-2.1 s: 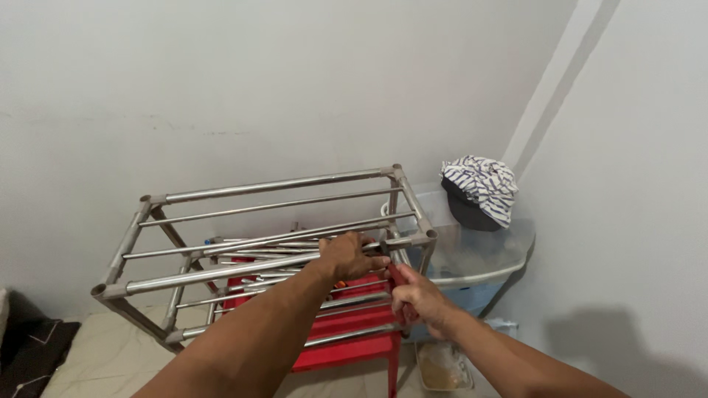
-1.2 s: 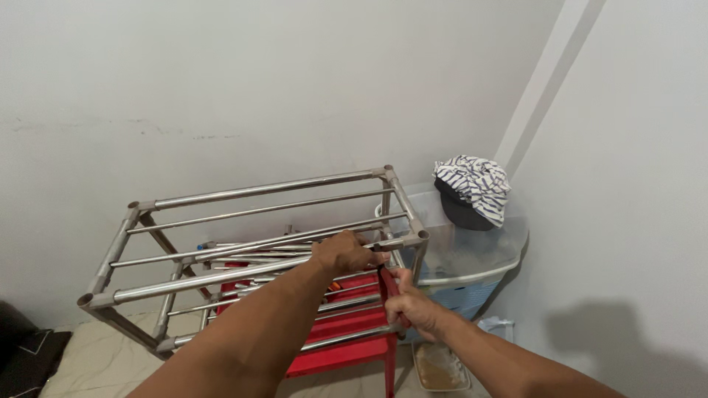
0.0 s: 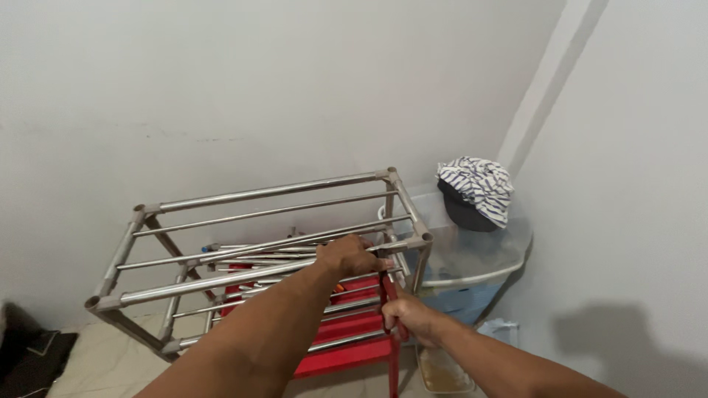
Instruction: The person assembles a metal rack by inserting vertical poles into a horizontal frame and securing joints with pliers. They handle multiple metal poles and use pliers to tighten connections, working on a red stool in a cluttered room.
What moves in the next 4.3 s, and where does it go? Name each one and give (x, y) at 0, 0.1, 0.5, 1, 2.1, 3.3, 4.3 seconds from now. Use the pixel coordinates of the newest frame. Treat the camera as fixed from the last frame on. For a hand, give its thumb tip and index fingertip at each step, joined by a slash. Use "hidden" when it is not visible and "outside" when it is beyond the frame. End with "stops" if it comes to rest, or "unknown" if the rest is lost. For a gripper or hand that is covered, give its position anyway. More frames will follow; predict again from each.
metal tube rack: (261, 254) (260, 254) (257, 253) (263, 254) (341, 261) (380, 239) (379, 235)
red-handled pliers: (388, 284) (389, 285) (410, 281) (402, 219) (399, 212) (402, 212) (406, 195)
left hand: (394, 267)/(374, 250) (394, 267)/(373, 248) (384, 254)/(370, 245) (376, 246)/(361, 243) (415, 252)/(358, 238) (388, 241)/(392, 240) (379, 239)/(368, 248)
right hand: (386, 318)/(373, 295) (392, 320)/(380, 294) (425, 311)/(403, 295) (418, 247)/(403, 226) (427, 207)/(418, 219) (421, 197)/(414, 216) (425, 201)/(414, 205)

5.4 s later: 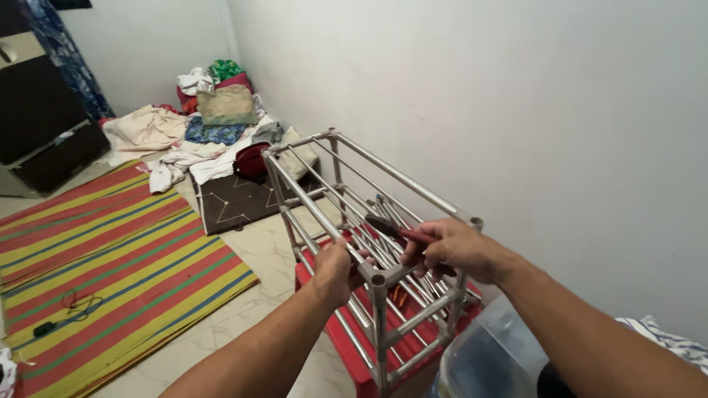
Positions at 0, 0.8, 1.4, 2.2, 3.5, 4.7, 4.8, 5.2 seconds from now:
metal tube rack: (363, 241) (365, 243) (348, 234) (327, 210) (323, 208) stops
red-handled pliers: (406, 234) (397, 233) (365, 237) (332, 282) (321, 263) stops
left hand: (343, 241)/(357, 246) (347, 249)/(359, 254) (345, 228)/(351, 239) (367, 230)/(369, 246) (363, 232)/(367, 247) stops
right hand: (430, 265)/(409, 254) (409, 246)/(404, 237) (380, 256)/(374, 247) (314, 310)/(326, 283) (302, 263)/(322, 264) stops

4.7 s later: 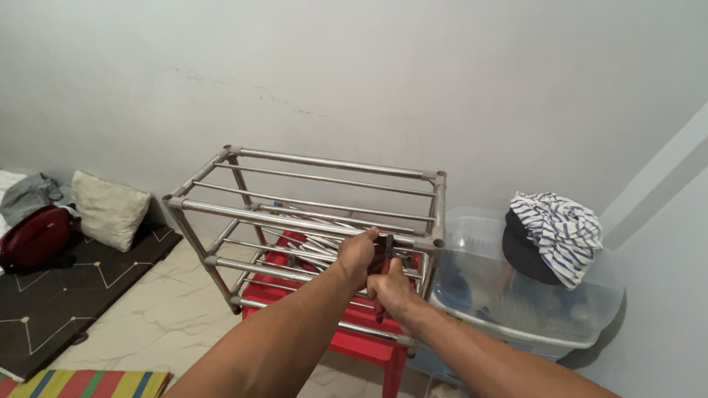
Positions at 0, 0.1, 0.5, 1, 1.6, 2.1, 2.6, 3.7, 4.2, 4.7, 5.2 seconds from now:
metal tube rack: (313, 230) (314, 229) (314, 229) (316, 229) (319, 232) (302, 225) (281, 208) stops
red-handled pliers: (385, 270) (385, 269) (384, 269) (384, 269) (383, 270) (375, 269) (362, 270) (369, 272) (371, 273) stops
left hand: (375, 229)/(383, 239) (376, 228)/(383, 239) (374, 229)/(382, 238) (376, 228)/(382, 237) (373, 230)/(381, 242) (365, 240)/(367, 223) (362, 249)/(381, 237) stops
right hand: (372, 289)/(382, 274) (373, 289)/(381, 273) (371, 289)/(381, 274) (370, 286)/(380, 270) (369, 292)/(377, 274) (351, 294)/(368, 264) (333, 287)/(358, 261) (353, 274)/(365, 267) (360, 275)/(368, 268) (368, 280)/(372, 270) (372, 284)/(371, 271)

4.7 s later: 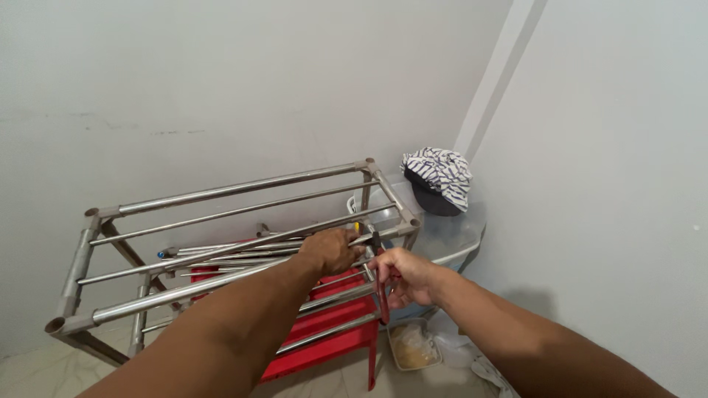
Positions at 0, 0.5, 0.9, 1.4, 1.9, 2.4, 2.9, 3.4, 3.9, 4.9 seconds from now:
left hand: (364, 251)/(359, 240) (366, 251)/(361, 239) (366, 249)/(362, 237) (367, 250)/(360, 239) (382, 232)/(374, 252) (382, 239)/(369, 260) (361, 253)/(356, 261) (362, 256)/(351, 250) (364, 259)/(347, 245) (365, 259)/(348, 244)
right hand: (382, 276)/(370, 268) (392, 277)/(374, 269) (398, 278)/(378, 267) (392, 275)/(372, 267) (389, 273)/(371, 270) (381, 285)/(371, 292) (387, 285)/(379, 293) (388, 289)/(375, 287) (386, 292)/(379, 293) (394, 288)/(385, 293)

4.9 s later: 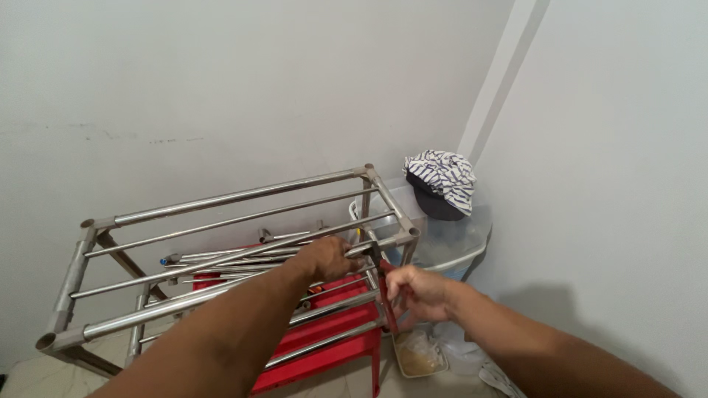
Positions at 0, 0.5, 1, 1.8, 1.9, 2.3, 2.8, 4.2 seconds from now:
metal tube rack: (242, 261) (241, 257) (240, 258) (240, 257) (236, 255) (239, 266) (272, 267) (275, 268)
red-handled pliers: (384, 277) (385, 278) (386, 278) (446, 244) (448, 239) (420, 215) (397, 210) (395, 204)
left hand: (365, 264)/(347, 249) (363, 265)/(345, 263) (366, 263)/(346, 254) (378, 245)/(366, 240) (376, 242)/(363, 243) (367, 242)/(357, 245) (370, 240)/(362, 237) (299, 250)/(257, 250)
right hand: (393, 293)/(384, 299) (393, 275)/(382, 290) (394, 290)/(387, 296) (425, 241)/(432, 234) (427, 232)/(432, 231) (405, 209)/(406, 211) (381, 201)/(387, 202) (376, 203)/(379, 206)

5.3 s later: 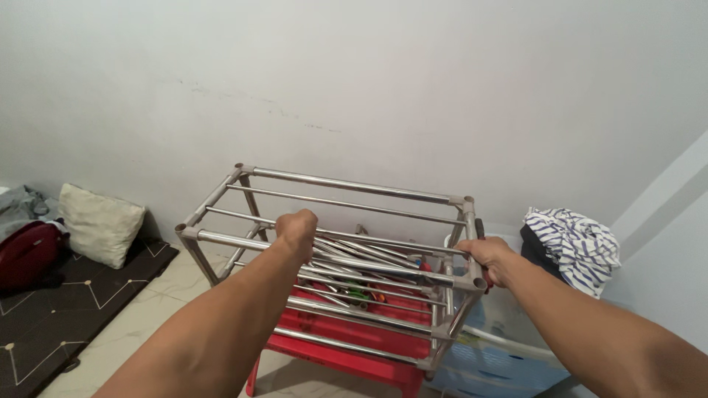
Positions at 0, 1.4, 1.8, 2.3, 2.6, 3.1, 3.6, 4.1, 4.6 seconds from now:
metal tube rack: (337, 256) (339, 264) (337, 258) (337, 258) (337, 256) (333, 253) (285, 262) (211, 262) (140, 255)
red-handled pliers: (483, 252) (490, 259) (494, 251) (493, 247) (493, 244) (493, 235) (447, 212) (375, 226) (323, 261)
left hand: (311, 217)/(307, 220) (331, 224)/(330, 226) (331, 216)/(329, 221) (328, 213)/(327, 216) (327, 212)/(325, 217) (314, 207)/(314, 209) (250, 209)/(245, 215) (189, 206)/(191, 208) (150, 207)/(153, 207)
right hand: (457, 247)/(460, 251) (461, 258)/(471, 257) (465, 251)/(475, 250) (463, 247)/(475, 246) (463, 247)/(474, 246) (460, 239)/(468, 238) (417, 222)/(425, 220) (346, 235)/(352, 235) (301, 242)/(312, 252)

